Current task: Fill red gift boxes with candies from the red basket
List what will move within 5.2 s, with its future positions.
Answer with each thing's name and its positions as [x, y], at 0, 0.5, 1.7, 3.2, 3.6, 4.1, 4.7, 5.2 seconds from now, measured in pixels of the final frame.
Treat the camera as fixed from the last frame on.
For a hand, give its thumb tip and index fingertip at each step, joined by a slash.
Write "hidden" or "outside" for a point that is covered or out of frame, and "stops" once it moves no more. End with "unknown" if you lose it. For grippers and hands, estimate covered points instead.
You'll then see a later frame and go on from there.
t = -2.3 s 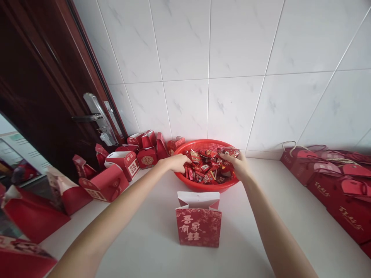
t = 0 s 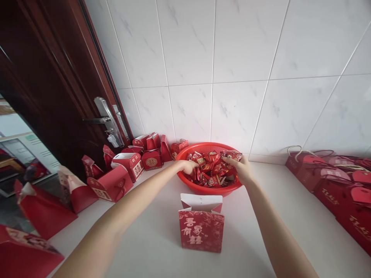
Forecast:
handful of red wrapped candies: [232, 156] [233, 156] [231, 156] [230, 159] [222, 159] [218, 159] [223, 157] [220, 158]
right hand: [222, 157]/[223, 155] [222, 157]/[224, 154] [221, 158]/[223, 155] [220, 162]/[221, 156] [211, 163]/[216, 155] [206, 163]/[211, 154] [210, 159]/[216, 151] [206, 161]/[212, 155]

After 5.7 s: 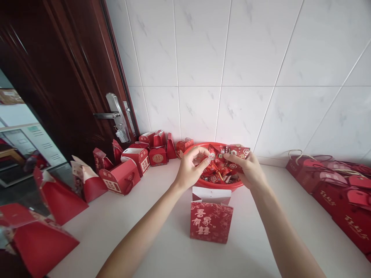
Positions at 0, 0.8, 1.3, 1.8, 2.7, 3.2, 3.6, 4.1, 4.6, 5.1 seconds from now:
red floral gift box: [211, 218] [211, 218] [214, 216] [219, 221] [211, 206] [210, 205] [211, 205] [211, 203] [214, 185] [219, 181]
handful of red wrapped candies: [237, 154] [239, 154] [240, 167] [228, 199] [220, 179] [229, 167] [222, 167] hidden hidden hidden
left hand: [213, 158]/[209, 158] [209, 175]/[209, 175] [208, 199]/[205, 200] [211, 232]/[218, 207] [205, 204]/[205, 184] [206, 203]/[208, 184] [205, 202]/[207, 183] [206, 196]/[207, 185] [203, 166]/[207, 166] [209, 162]/[208, 142]
right hand: [222, 153]/[228, 151] [225, 154]/[231, 149] [228, 176]/[229, 164] [223, 203]/[220, 204] [214, 185]/[205, 184] [220, 164]/[223, 160] [215, 172]/[214, 168] [219, 171]/[216, 168] [221, 167]/[215, 156] [224, 157]/[223, 157]

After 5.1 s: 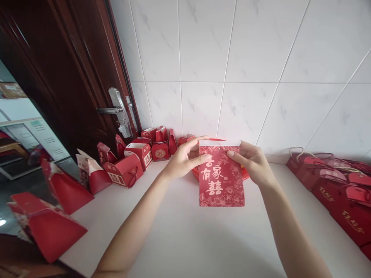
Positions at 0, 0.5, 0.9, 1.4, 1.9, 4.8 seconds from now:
red floral gift box: [221, 175] [220, 179] [220, 180] [220, 176] [231, 188] [291, 161]
left hand: [211, 156]/[210, 137] [212, 157]/[213, 147] [213, 159]/[214, 154] [214, 155]/[214, 152] [229, 174]/[231, 168] [83, 162]/[84, 161]
right hand: [227, 151]/[226, 152] [231, 147]/[224, 155] [227, 151]/[223, 155] [232, 151]/[227, 157] [245, 174]/[240, 175] unknown

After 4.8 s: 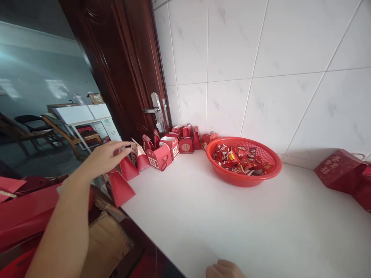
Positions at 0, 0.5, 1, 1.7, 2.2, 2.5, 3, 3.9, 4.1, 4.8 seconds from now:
red gift box with cartoon couple: [119, 188] [130, 186] [165, 187] [221, 188] stops
left hand: [137, 144]/[137, 144] [133, 162]/[130, 166] unknown

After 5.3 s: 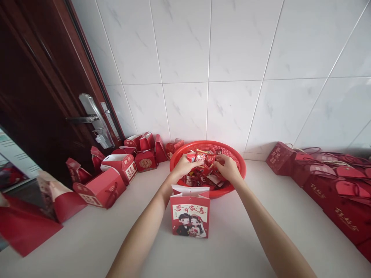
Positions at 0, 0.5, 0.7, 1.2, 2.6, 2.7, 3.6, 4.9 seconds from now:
bunch of red and gold wrapped candies: [203, 158] [204, 160] [208, 159] [210, 155] [218, 160] [218, 160] [219, 166] [220, 164]
left hand: [207, 162]/[204, 159] [210, 168]/[208, 160] [210, 170]/[209, 159] [207, 158]/[198, 165] [205, 177]/[207, 164] [202, 183]/[210, 165] [199, 161]/[199, 158] [200, 182]/[204, 182]
right hand: [215, 162]/[212, 158] [208, 160]/[210, 164] [211, 155]/[215, 161] [208, 161]/[212, 162] [217, 158]/[219, 155] [218, 159]/[218, 156] [221, 165]/[217, 163] [227, 164]/[219, 162]

